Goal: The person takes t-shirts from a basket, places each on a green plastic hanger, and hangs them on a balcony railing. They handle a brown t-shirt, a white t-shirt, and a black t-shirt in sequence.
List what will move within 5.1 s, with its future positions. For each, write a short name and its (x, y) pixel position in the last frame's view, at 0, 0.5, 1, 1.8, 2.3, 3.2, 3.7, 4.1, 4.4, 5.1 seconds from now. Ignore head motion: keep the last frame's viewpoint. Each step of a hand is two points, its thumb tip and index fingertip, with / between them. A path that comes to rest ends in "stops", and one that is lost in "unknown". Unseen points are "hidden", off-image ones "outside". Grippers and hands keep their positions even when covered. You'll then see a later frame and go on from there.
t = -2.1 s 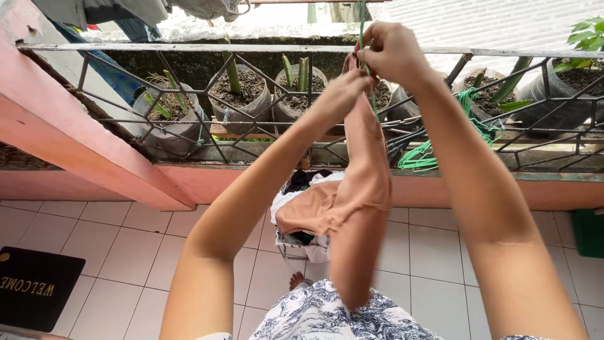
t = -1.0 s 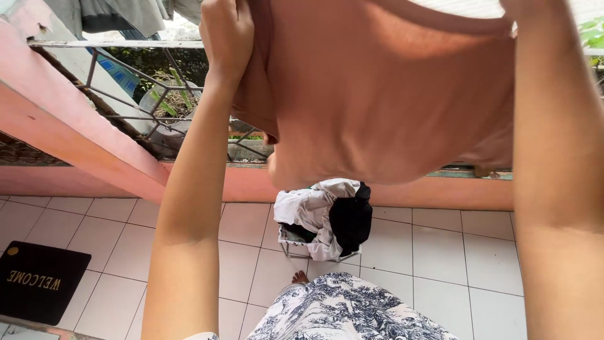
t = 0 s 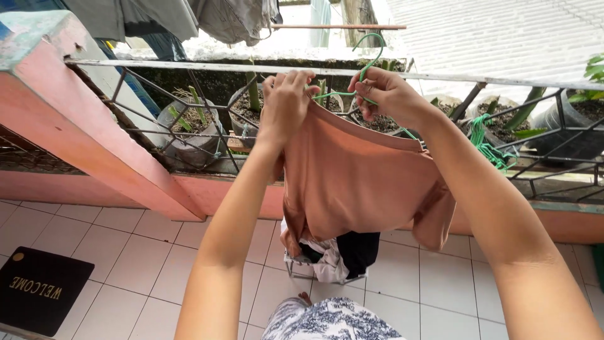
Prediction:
brown t-shirt: (359, 179) (306, 173) (244, 166) (171, 120) (115, 22) hidden hidden outside outside (103, 9)
green plastic hanger: (357, 90) (296, 69) (178, 55) outside outside hidden hidden hidden hidden hidden
left hand: (311, 90)/(311, 81) (306, 143)/(284, 154) (137, 125)/(138, 135) outside outside unknown
right hand: (356, 83)/(352, 90) (304, 47)/(296, 50) (207, 52)/(177, 28) outside outside unknown

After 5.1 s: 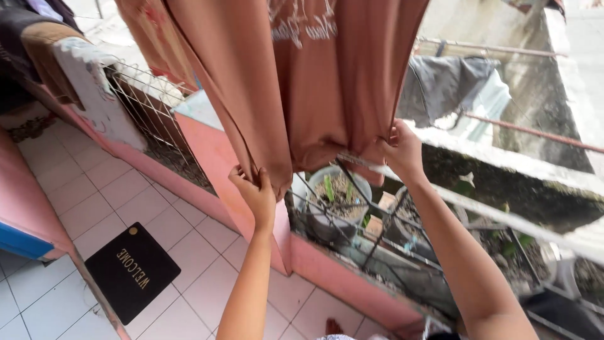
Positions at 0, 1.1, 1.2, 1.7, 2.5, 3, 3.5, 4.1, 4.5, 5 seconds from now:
brown t-shirt: (307, 71) (281, 122) stops
left hand: (267, 170)/(247, 166) (377, 300)/(374, 299) (406, 321)/(403, 319) outside outside outside outside outside outside outside
right hand: (379, 140)/(384, 129) (415, 328)/(415, 317) outside outside outside outside outside outside outside outside

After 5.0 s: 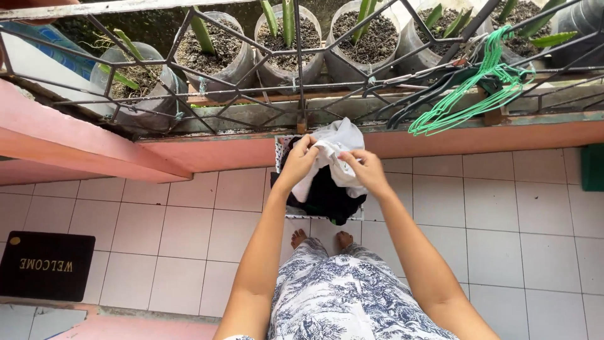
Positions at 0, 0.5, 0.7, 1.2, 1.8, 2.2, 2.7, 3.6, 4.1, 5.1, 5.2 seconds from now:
white t-shirt: (335, 153) (329, 153) (321, 153) (330, 147) (329, 157) (335, 165) (367, 134) (320, 180) (330, 162) (314, 175) (317, 179)
left hand: (318, 150)/(321, 148) (320, 158)/(313, 154) (298, 160)/(299, 156) (258, 133)/(261, 136) (290, 142)/(285, 143) (322, 151)/(310, 128) (321, 158)/(322, 158) (318, 152)/(319, 147) (277, 164)/(281, 164) (291, 151)/(298, 145) (312, 167)/(302, 149)
right hand: (341, 154)/(341, 157) (324, 153)/(324, 147) (340, 143)/(338, 144) (388, 123)/(385, 124) (364, 150)/(369, 130) (326, 145)/(328, 142) (395, 91)/(387, 93) (325, 150)/(323, 149) (374, 121)/(369, 129) (301, 164)/(308, 152) (312, 156)/(309, 154)

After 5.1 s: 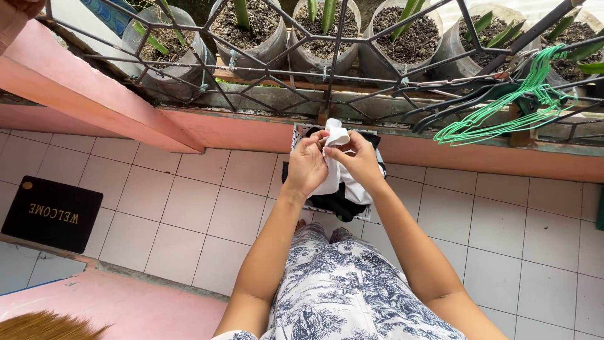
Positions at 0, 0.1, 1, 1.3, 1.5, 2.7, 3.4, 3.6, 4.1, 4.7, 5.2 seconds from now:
white t-shirt: (335, 165) (338, 169) (331, 168) (338, 166) (338, 166) (343, 143) (344, 155) (347, 159) (329, 169) (352, 162) (345, 148)
left hand: (317, 136)/(325, 132) (335, 156)/(328, 137) (329, 156)/(328, 142) (322, 133)/(325, 133) (340, 139)/(334, 127) (342, 132)/(333, 111) (336, 154)/(336, 131) (333, 133)/(333, 122) (353, 132)/(343, 130) (367, 135)/(357, 133) (324, 111)/(313, 113)
right hand: (325, 151)/(333, 141) (337, 145)/(335, 143) (361, 141)/(359, 142) (357, 147)/(360, 141) (359, 154)/(356, 151) (365, 138)/(365, 129) (363, 139)/(358, 131) (358, 138)/(357, 125) (335, 153)/(333, 148) (348, 138)/(352, 146) (419, 119)/(411, 125)

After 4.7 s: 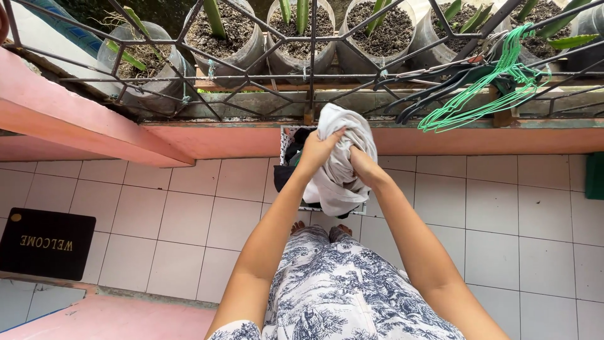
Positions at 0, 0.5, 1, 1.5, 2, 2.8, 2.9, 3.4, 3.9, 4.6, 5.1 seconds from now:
white t-shirt: (340, 159) (331, 146) (333, 133) (337, 157) (329, 144) (336, 133) (332, 126) (365, 135) (366, 135) (372, 145) (370, 142)
left hand: (351, 131)/(342, 130) (306, 111)/(296, 114) (275, 103)/(255, 106) (339, 108)/(343, 114) (309, 89)/(311, 92) (303, 125)/(291, 130) (296, 104)/(278, 119) (320, 143)/(315, 153) (355, 156)/(355, 154) (336, 133)/(327, 131) (345, 131)/(347, 136)
right hand: (333, 135)/(338, 143) (401, 110)/(393, 116) (423, 102)/(417, 86) (357, 123)/(357, 111) (358, 130)/(361, 139) (456, 31)/(453, 71) (457, 36)/(446, 69) (448, 62)/(432, 68) (422, 84)/(402, 90) (424, 109)/(407, 97) (424, 101)/(406, 89)

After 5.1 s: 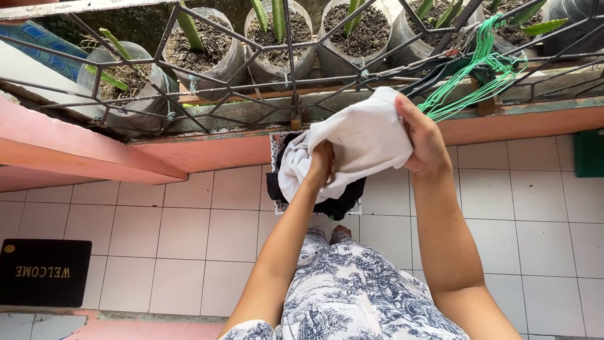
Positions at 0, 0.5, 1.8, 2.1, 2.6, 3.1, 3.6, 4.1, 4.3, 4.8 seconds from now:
white t-shirt: (354, 144) (323, 125) (314, 166) (330, 153) (303, 151) (320, 152) (301, 154) (304, 155) (305, 148) (297, 148)
left hand: (329, 134)/(332, 139) (255, 104)/(240, 130) (308, 85)/(312, 103) (315, 115)/(311, 93) (305, 110)/(302, 96) (263, 130)/(270, 128) (284, 136)/(280, 121) (281, 116)/(288, 115) (254, 115)/(260, 114) (232, 108)/(229, 114)
right hand: (398, 100)/(380, 89) (448, 65)/(448, 90) (300, 153)/(321, 122) (348, 126)/(349, 116) (327, 132)/(325, 126) (367, 96)/(359, 105) (328, 129)/(332, 116) (321, 124)/(309, 120) (364, 104)/(345, 100) (376, 112)/(391, 101)

